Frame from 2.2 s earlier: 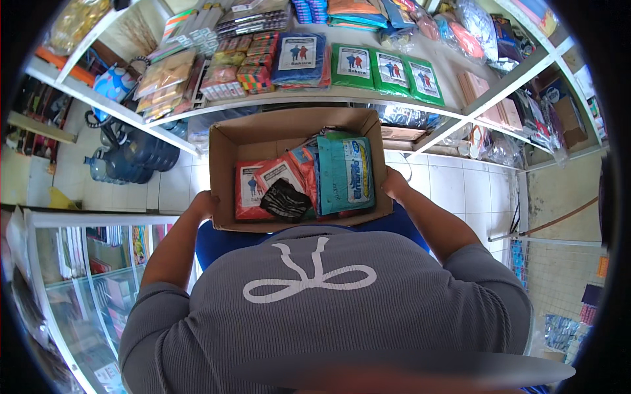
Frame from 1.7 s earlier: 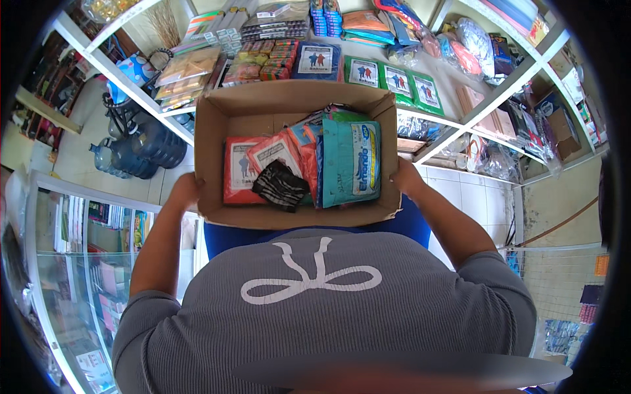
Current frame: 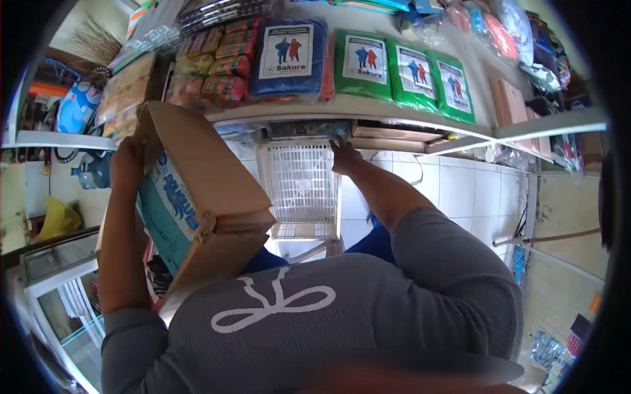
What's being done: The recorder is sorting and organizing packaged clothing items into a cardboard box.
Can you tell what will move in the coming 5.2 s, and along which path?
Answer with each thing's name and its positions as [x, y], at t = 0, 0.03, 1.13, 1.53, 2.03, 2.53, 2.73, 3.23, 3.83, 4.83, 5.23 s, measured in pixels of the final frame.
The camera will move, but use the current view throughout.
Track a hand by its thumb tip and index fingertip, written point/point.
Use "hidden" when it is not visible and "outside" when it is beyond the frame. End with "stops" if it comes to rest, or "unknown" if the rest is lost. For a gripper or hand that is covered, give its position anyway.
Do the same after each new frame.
open cardboard box: [192, 202] [194, 199] [162, 164] [184, 182] [186, 215] [161, 250] [171, 267] [192, 237] [306, 216] [306, 195] [306, 195]
white plastic basket: [301, 189] [302, 187] [303, 194] [300, 164] [318, 174] [314, 314] [314, 314] [314, 314] hidden hidden hidden
black plaid cloth: [158, 276] [158, 276] [158, 276] [158, 276] [158, 276] [158, 276] [158, 276] [158, 276] [158, 276] [296, 220] [319, 225]
red Sakura raincoat pack: [281, 177] [281, 177] [281, 177] [281, 177] [281, 177] [281, 177] [281, 177] [281, 177] [281, 177] [281, 177] [298, 173]
left hand: [144, 139]/[135, 144] [145, 139]/[136, 144] [274, 187]/[281, 145] [278, 182]/[283, 144] [290, 166]/[294, 135] [170, 139]/[209, 66] [75, 137]/[109, 83] [103, 247]/[88, 228] [165, 226]/[157, 197] [279, 221]/[275, 206] [281, 182]/[275, 169]
right hand: [328, 167]/[331, 145] [332, 165]/[331, 141] [305, 149]/[303, 146] [340, 179]/[334, 174] [357, 196]/[351, 187] [235, 172]/[242, 152] [213, 224]/[226, 184] [340, 301]/[331, 276] [423, 276]/[416, 252] [338, 234]/[328, 204] [327, 221]/[332, 164]

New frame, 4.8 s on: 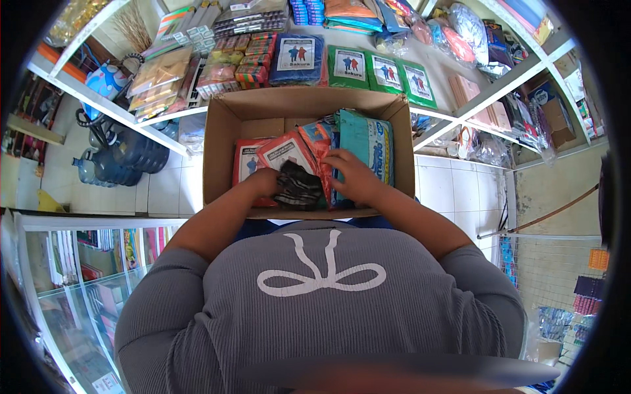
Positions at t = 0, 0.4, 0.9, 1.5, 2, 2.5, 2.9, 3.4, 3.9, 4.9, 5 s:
black plaid cloth: [298, 186] [324, 156] [354, 145] [302, 131] [305, 107] [275, 150] [287, 166] [276, 176] [317, 155] [291, 190] [292, 185]
red Sakura raincoat pack: [287, 158] [293, 166] [294, 169] [283, 140] [287, 152] [279, 127] [269, 142] [247, 134] [237, 127] [276, 145] [303, 152]
left hand: [281, 192]/[277, 181] [289, 145]/[283, 139] [278, 168]/[260, 154] [294, 151]/[296, 122] [290, 174]/[288, 121] [211, 133]/[268, 109] [190, 135]/[262, 108] [189, 162]/[261, 124] [217, 149]/[252, 123] [226, 150]/[254, 109] [226, 169]/[273, 119]
right hand: [335, 184]/[326, 158] [327, 165]/[329, 125] [352, 172]/[358, 136] [309, 157]/[311, 110] [308, 152]/[284, 113] [297, 176]/[273, 150] [307, 191]/[283, 158] [300, 193]/[271, 172] [313, 186]/[302, 147] [301, 218]/[289, 170] [300, 219]/[280, 182]

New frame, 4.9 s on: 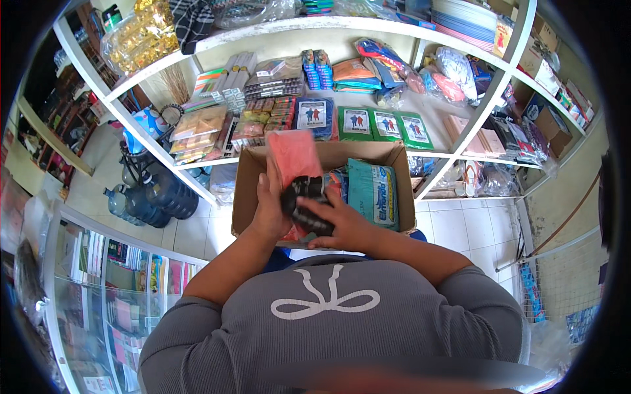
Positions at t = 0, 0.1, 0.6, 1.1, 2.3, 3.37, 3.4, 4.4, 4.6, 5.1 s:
black plaid cloth: [307, 204] [307, 200] [303, 221] [324, 153] [343, 194] hidden hidden [306, 208] [306, 208] [295, 223]
red Sakura raincoat pack: [296, 172] [314, 176] [287, 155] [308, 173] [298, 176] [316, 180] [318, 174] [351, 121] stops
left hand: [261, 172]/[280, 150] [261, 183]/[293, 157] [218, 169]/[275, 141] [309, 207]/[314, 170] [285, 201]/[280, 167] [298, 197]/[287, 160] [299, 193]/[287, 158] [292, 150]/[291, 135] [303, 176]/[301, 153] [289, 212]/[285, 200]
right hand: [316, 234]/[306, 192] [315, 234]/[299, 200] [315, 240]/[292, 228] [331, 180]/[320, 150] [334, 192]/[327, 173] [335, 192]/[337, 169] [338, 188]/[341, 164] [362, 129]/[362, 119] [330, 153]/[327, 146] [350, 209]/[356, 202]

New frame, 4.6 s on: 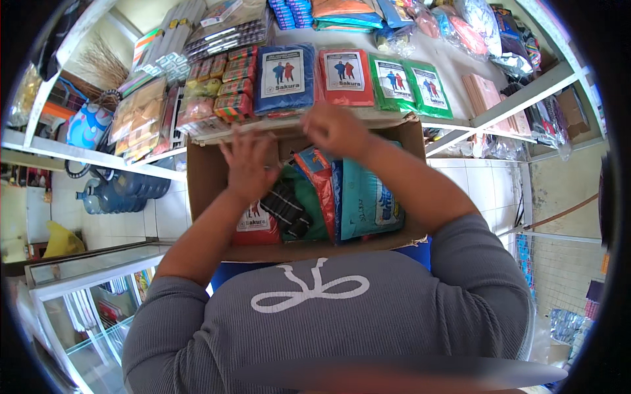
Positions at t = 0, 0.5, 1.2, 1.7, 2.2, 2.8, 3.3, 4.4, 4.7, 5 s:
black plaid cloth: [286, 209] [275, 220] [286, 216] [318, 192] [290, 194] [273, 262] [248, 304] [341, 253] [301, 242] [279, 243]
red Sakura raincoat pack: [254, 217] [254, 217] [281, 199] [292, 208] stops
blue Sakura raincoat pack: hidden hidden [251, 184] [256, 172] [288, 229] [281, 253] [207, 224] [222, 218] [243, 237] [296, 262]
left hand: [277, 164]/[271, 134] [266, 203]/[260, 185] [262, 187]/[264, 178] [254, 185]/[251, 169] [289, 243]/[284, 195] [283, 279]/[282, 233] [172, 277]/[220, 231] [185, 252]/[218, 214] [191, 246]/[235, 202] [264, 304]/[290, 243]
right hand: [313, 134]/[309, 122] [343, 207]/[351, 195] [302, 239]/[283, 212] [331, 191]/[316, 157] [300, 218]/[278, 170] [293, 275]/[240, 253] [288, 313]/[244, 330] [336, 253]/[314, 202] [298, 288]/[283, 258] [285, 280]/[252, 278]

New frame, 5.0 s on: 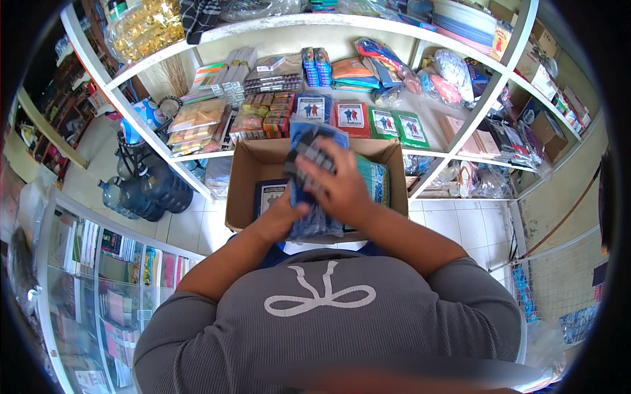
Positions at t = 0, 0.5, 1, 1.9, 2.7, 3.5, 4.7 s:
black plaid cloth: [311, 163] [341, 137] [346, 183] [360, 195] [375, 196] stops
blue Sakura raincoat pack: [317, 182] [312, 178] [283, 159] [293, 167] [353, 126] stops
left hand: [296, 195]/[314, 177] [303, 216]/[309, 174] [268, 196]/[278, 164] [294, 205]/[304, 183] [289, 198]/[287, 185] [280, 204]/[264, 188] [274, 219]/[274, 216]
right hand: [310, 188]/[297, 164] [330, 157]/[331, 133] [338, 176]/[332, 163] [346, 179]/[345, 169] [369, 129]/[373, 124] [362, 123]/[367, 112] [401, 145]/[407, 131]

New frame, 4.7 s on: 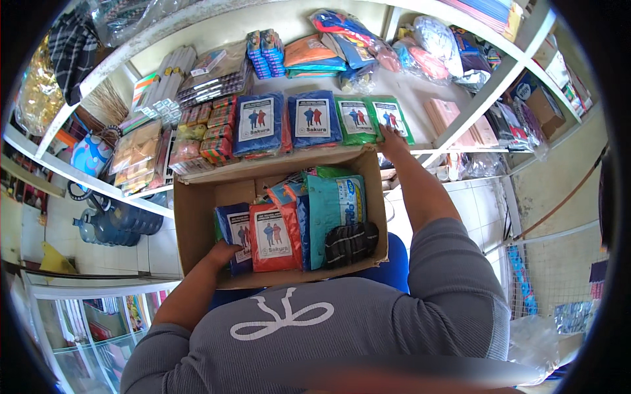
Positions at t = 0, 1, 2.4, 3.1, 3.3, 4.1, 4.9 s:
black plaid cloth: [351, 242] [351, 242] [204, 282] [251, 240] [218, 248] [278, 232] [212, 243]
blue Sakura raincoat pack: [237, 236] [234, 222] [207, 286] [216, 280] [235, 302] [229, 250] [246, 299]
green Sakura raincoat pack: [391, 119] [309, 115] [298, 151] stops
left hand: [240, 248]/[241, 242] [233, 227]/[236, 222] [222, 328]/[231, 237] [200, 267]/[225, 238] [256, 293]/[256, 248] [231, 267]/[218, 213] [212, 286]/[249, 240]
right hand: [378, 140]/[385, 122] [297, 136]/[301, 127] [219, 289]/[194, 264] [248, 264]/[246, 231] [224, 264]/[219, 228] [268, 260]/[267, 221] [231, 270]/[213, 242]

